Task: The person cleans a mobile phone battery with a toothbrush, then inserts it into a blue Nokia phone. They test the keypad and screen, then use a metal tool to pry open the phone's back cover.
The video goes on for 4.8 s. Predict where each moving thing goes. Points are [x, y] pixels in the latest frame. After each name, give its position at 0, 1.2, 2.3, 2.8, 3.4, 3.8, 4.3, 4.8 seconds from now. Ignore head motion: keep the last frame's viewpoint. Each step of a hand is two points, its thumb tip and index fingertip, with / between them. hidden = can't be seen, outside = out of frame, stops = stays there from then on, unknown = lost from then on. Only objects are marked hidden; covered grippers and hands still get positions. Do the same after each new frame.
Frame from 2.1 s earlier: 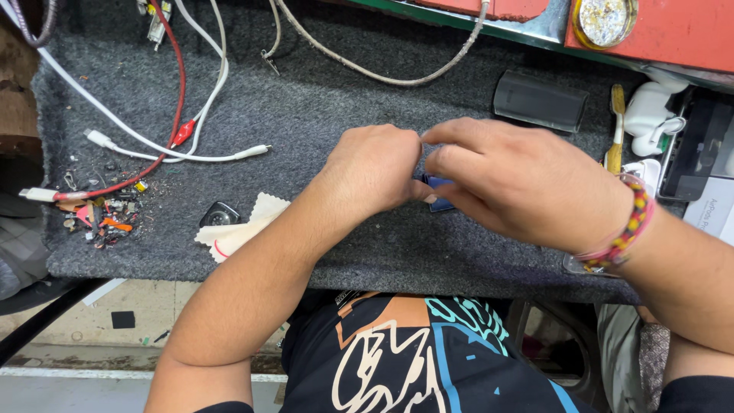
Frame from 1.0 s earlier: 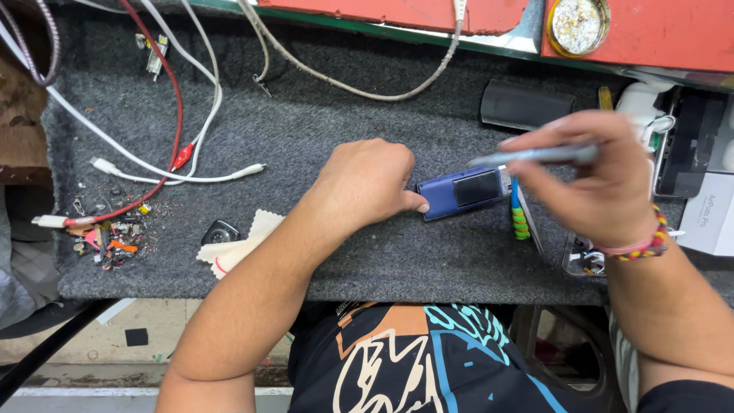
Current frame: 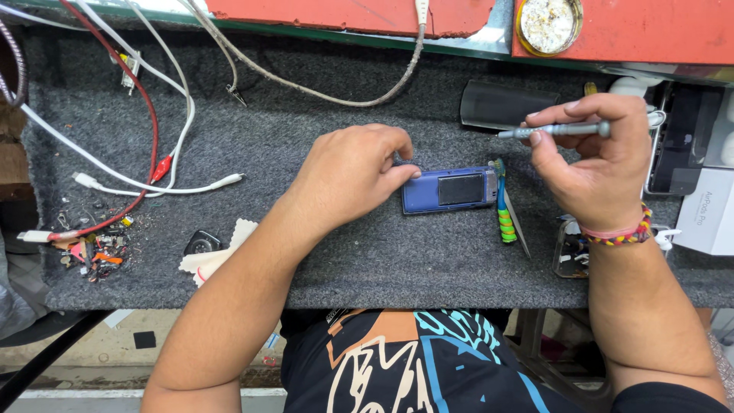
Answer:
grey precision screwdriver: [553, 131] [522, 183] [457, 216] [428, 231] hidden hidden hidden hidden
blue Nokia phone: [450, 190] [449, 189] [443, 188] [441, 188] stops
left hand: [414, 173]/[401, 159] [438, 188]/[433, 180] [411, 193]/[407, 169] [410, 193]/[404, 171] [400, 190]/[403, 169] stops
right hand: [538, 131]/[577, 108] [511, 191]/[552, 168] [451, 227]/[468, 215] [435, 246]/[431, 236] [413, 248]/[407, 236] [400, 238]/[407, 216] [411, 235]/[402, 226] [416, 240]/[404, 229]

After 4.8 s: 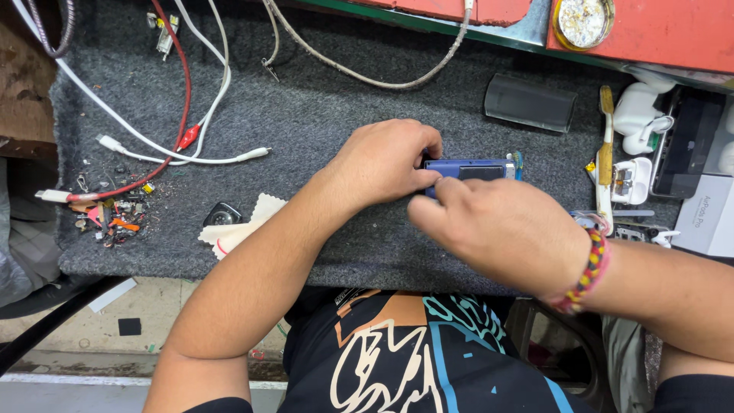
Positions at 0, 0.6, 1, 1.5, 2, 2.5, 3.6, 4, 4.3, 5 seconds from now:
grey precision screwdriver: hidden [534, 174] [631, 134] [630, 131] [598, 126] [578, 155] [599, 131] [578, 167] [565, 171] [562, 177]
left hand: [430, 177]/[429, 158] [445, 137]/[440, 132] [463, 157]/[455, 128] [444, 213]/[450, 167] [450, 162]/[445, 144] [474, 183]/[474, 164] [468, 177]/[471, 162] [479, 185]/[480, 163] [477, 187]/[474, 180] [475, 186]/[471, 180]
right hand: [450, 226]/[438, 214] [516, 190]/[532, 150] [615, 142]/[680, 104] [617, 139]/[681, 106] [582, 132]/[632, 101] [572, 156]/[623, 123] [588, 137]/[640, 108] [565, 169]/[626, 134] [557, 176]/[617, 142] [547, 186]/[604, 152]

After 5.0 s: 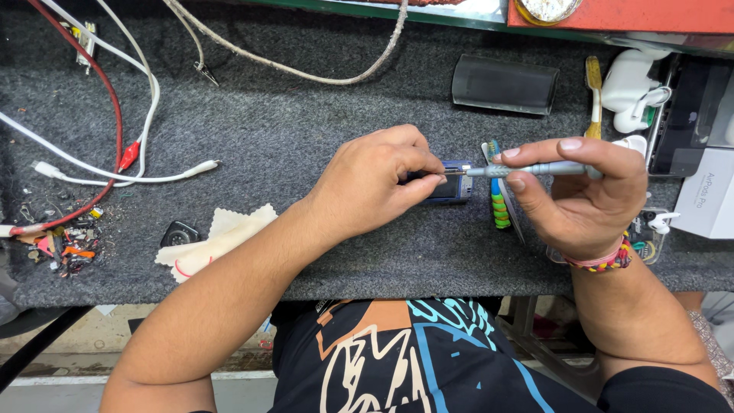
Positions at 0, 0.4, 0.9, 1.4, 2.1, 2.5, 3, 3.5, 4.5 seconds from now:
grey precision screwdriver: [528, 170] [523, 177] [544, 201] [527, 205] [517, 211] [521, 214] [517, 212] [504, 211] [555, 216]
left hand: [439, 183]/[435, 176] [437, 184]/[433, 175] [439, 215]/[459, 171] [434, 209]/[454, 172] [434, 210]/[453, 172] [433, 210]/[452, 172] [433, 209]/[452, 171] [433, 211]/[451, 171] [441, 201]/[449, 166]
right hand: [515, 179]/[569, 141] [512, 186]/[549, 150] [533, 197]/[567, 179] [512, 205]/[541, 189] [509, 212]/[528, 204] [512, 232]/[514, 223] [519, 232]/[521, 224] [523, 236]/[526, 232] [542, 222]/[588, 205]

